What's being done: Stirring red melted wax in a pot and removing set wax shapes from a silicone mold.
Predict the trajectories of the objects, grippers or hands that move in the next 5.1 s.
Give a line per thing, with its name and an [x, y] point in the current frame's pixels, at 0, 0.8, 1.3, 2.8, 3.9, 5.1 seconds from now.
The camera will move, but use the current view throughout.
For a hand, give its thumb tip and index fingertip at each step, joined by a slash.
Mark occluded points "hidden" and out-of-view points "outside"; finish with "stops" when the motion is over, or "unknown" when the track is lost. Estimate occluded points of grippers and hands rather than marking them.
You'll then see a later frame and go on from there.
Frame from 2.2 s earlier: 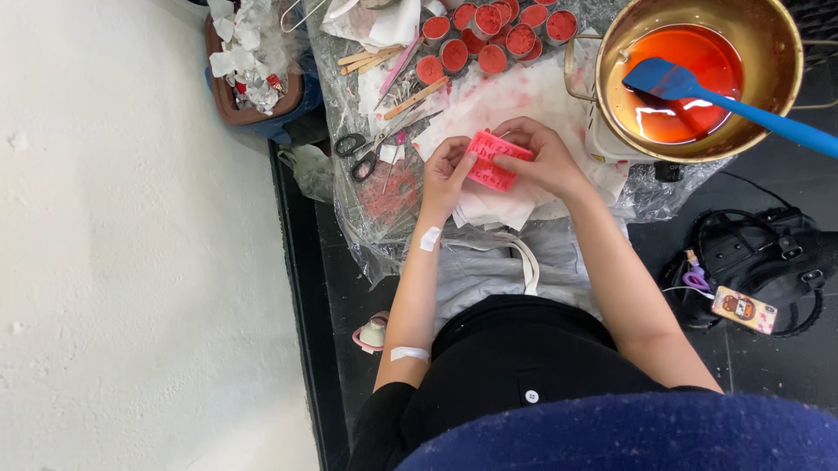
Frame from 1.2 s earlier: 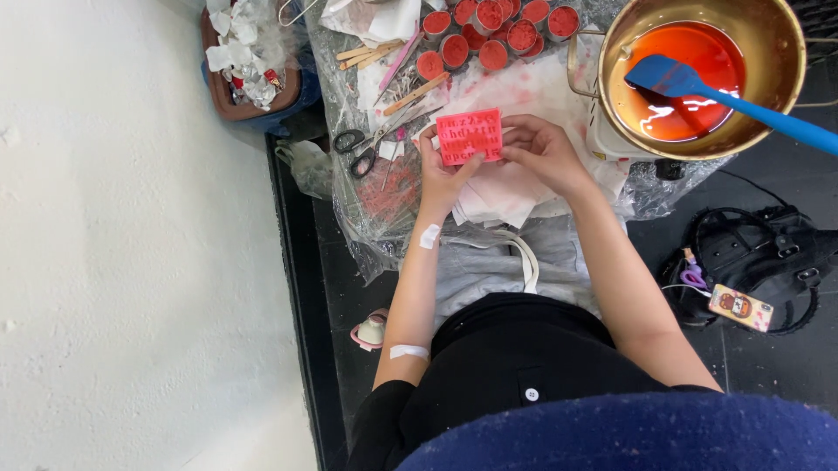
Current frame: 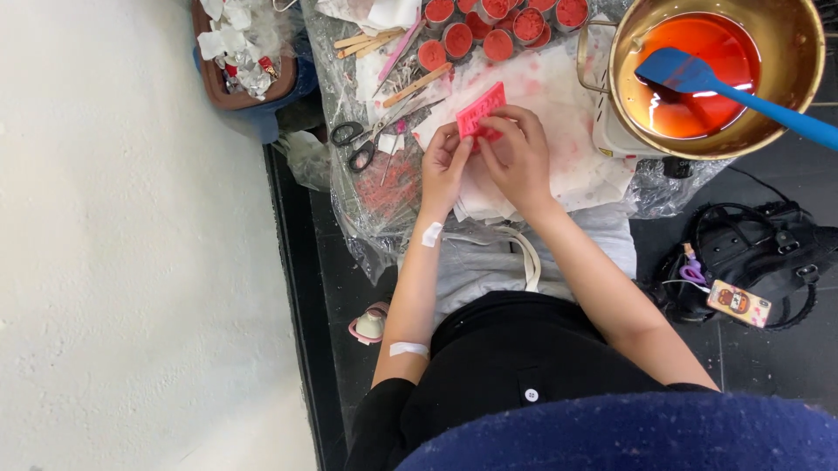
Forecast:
pink silicone alphabet mold: [481, 111] [481, 121] [476, 127] [474, 116] [475, 118] [465, 120]
left hand: [466, 139]/[466, 124] [471, 144]/[475, 124] [479, 148]/[476, 126] [471, 143]/[474, 138] [472, 142]/[475, 127] [446, 139]/[446, 124]
right hand: [484, 142]/[487, 120] [487, 138]/[490, 126] [484, 142]/[486, 131] [485, 139]/[489, 130] [490, 134]/[492, 125] [535, 138]/[533, 130]

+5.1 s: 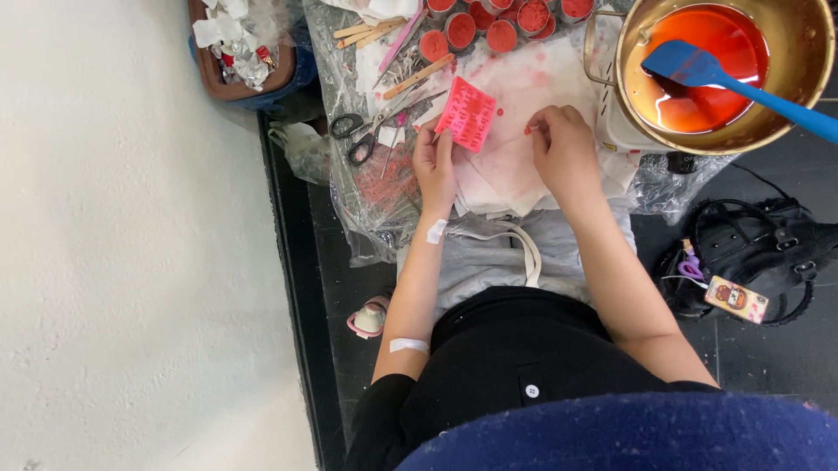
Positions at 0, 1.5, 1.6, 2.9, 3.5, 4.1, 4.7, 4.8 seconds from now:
pink silicone alphabet mold: [466, 114] [481, 116] [480, 116] [479, 117] [487, 117] [496, 143] stops
left hand: [447, 133]/[447, 117] [455, 134]/[456, 135] [452, 133]/[456, 136] [453, 133]/[459, 130] [459, 140]/[455, 127] [471, 144]/[472, 133] stops
right hand: [538, 132]/[536, 124] [467, 140]/[477, 125] [466, 140]/[476, 125] [466, 143]/[481, 123] [494, 128]/[545, 69] [493, 134]/[493, 118] stops

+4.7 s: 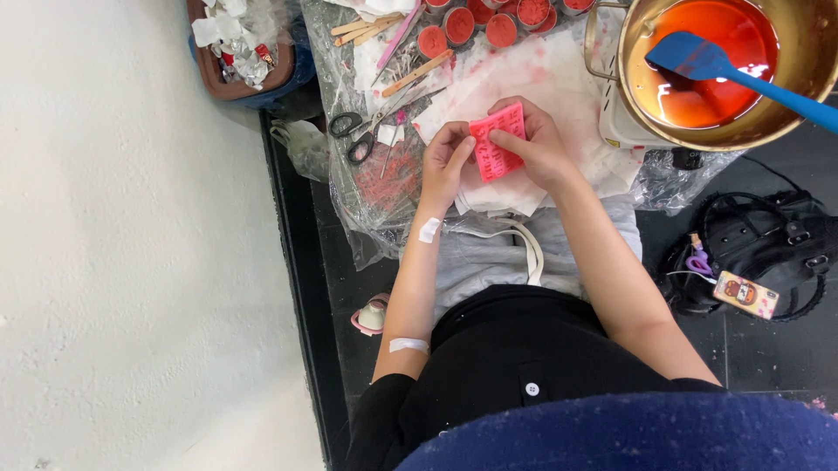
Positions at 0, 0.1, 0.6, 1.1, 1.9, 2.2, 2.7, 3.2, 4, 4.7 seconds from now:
pink silicone alphabet mold: [498, 143] [498, 143] [495, 143] [493, 145] [484, 134] [481, 141] [482, 136] [467, 119] [473, 147] [465, 146]
left hand: [471, 140]/[474, 132] [471, 140]/[473, 133] [467, 136]/[470, 131] [465, 139]/[471, 130] [458, 131]/[459, 118] [470, 135]/[468, 120] [465, 135]/[461, 120] [444, 130]/[437, 118] [475, 142]/[467, 121] [468, 138]/[457, 110]
right hand: [492, 134]/[493, 116] [493, 134]/[493, 116] [488, 134]/[492, 118] [486, 139]/[488, 118] [504, 112]/[495, 113] [500, 120]/[494, 120] [503, 116]/[495, 111] [507, 113]/[498, 94] [493, 123]/[491, 122] [484, 130]/[478, 115]

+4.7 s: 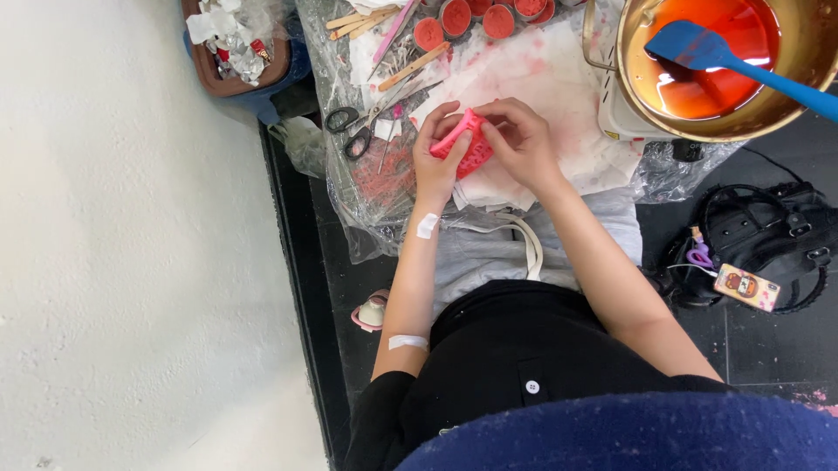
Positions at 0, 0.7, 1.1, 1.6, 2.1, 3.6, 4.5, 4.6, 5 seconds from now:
pink silicone alphabet mold: [465, 143] [480, 151] [479, 151] [474, 151] [474, 147] [447, 132] [471, 139] [471, 139] [479, 134]
left hand: [468, 135]/[457, 106] [469, 128]/[474, 122] [465, 126]/[471, 124] [463, 124]/[470, 126] [459, 123]/[464, 121] [418, 122]/[425, 115] [447, 124]/[451, 116] [448, 122]/[451, 112] [456, 127]/[459, 121]
right hand: [484, 126]/[478, 111] [491, 132]/[489, 102] [489, 131]/[490, 103] [484, 129]/[486, 119] [473, 138]/[478, 115] [515, 115]/[520, 111] [481, 134]/[485, 110] [483, 131]/[486, 110] [478, 135]/[485, 117]

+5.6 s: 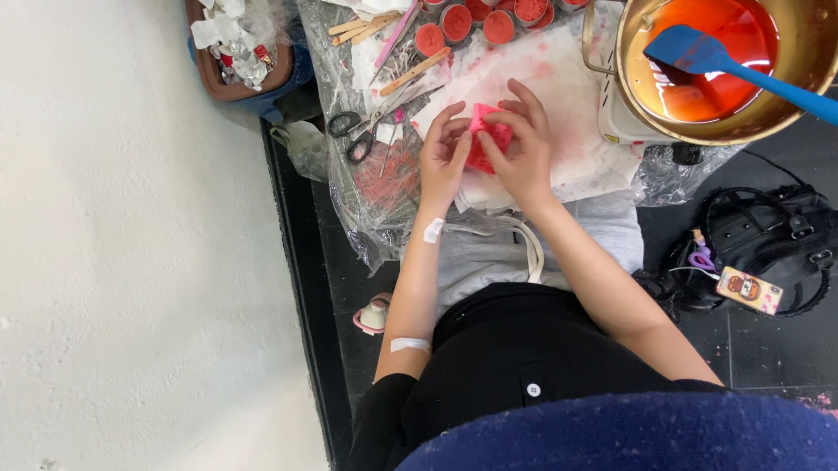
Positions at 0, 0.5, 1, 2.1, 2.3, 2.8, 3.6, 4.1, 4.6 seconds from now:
left hand: [469, 135]/[461, 104] [473, 138]/[470, 119] [470, 134]/[462, 110] [466, 134]/[455, 113] [468, 136]/[457, 114] [452, 132]/[441, 113] [461, 140]/[451, 122] [459, 121]/[445, 111] [691, 55]/[709, 39]
right hand: [481, 136]/[488, 119] [482, 137]/[489, 119] [481, 136]/[487, 118] [489, 134]/[490, 123] [481, 142]/[491, 127] [498, 133]/[501, 124] [494, 133]/[494, 108] [510, 137]/[511, 117] [507, 152]/[509, 134]

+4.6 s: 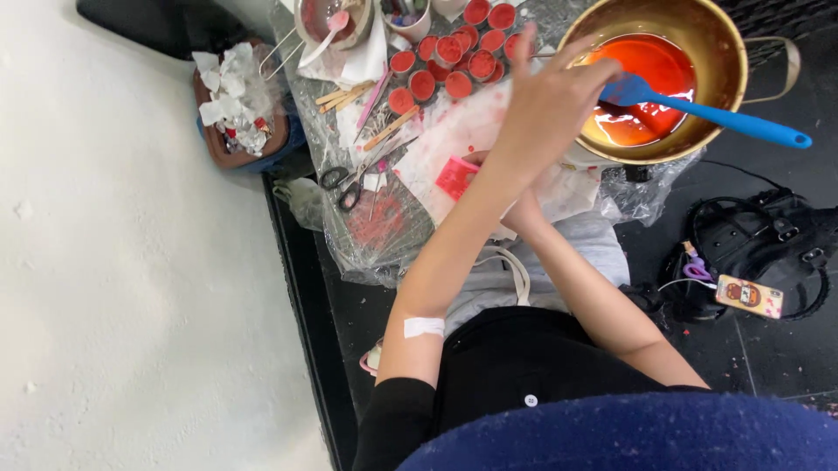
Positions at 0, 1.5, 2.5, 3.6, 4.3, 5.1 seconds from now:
pink silicone alphabet mold: [458, 178] [466, 195] [462, 208] [462, 207] [465, 197] [472, 183]
left hand: [600, 83]/[611, 68] [469, 191]/[465, 171] [460, 202]/[460, 184] [458, 199]/[457, 181] [442, 192]/[446, 175] [448, 194]/[453, 186]
right hand: [470, 182]/[470, 166] [479, 168]/[483, 162] [481, 185]/[478, 176] [502, 170]/[507, 163] [616, 107]/[616, 96] [484, 174]/[496, 148]

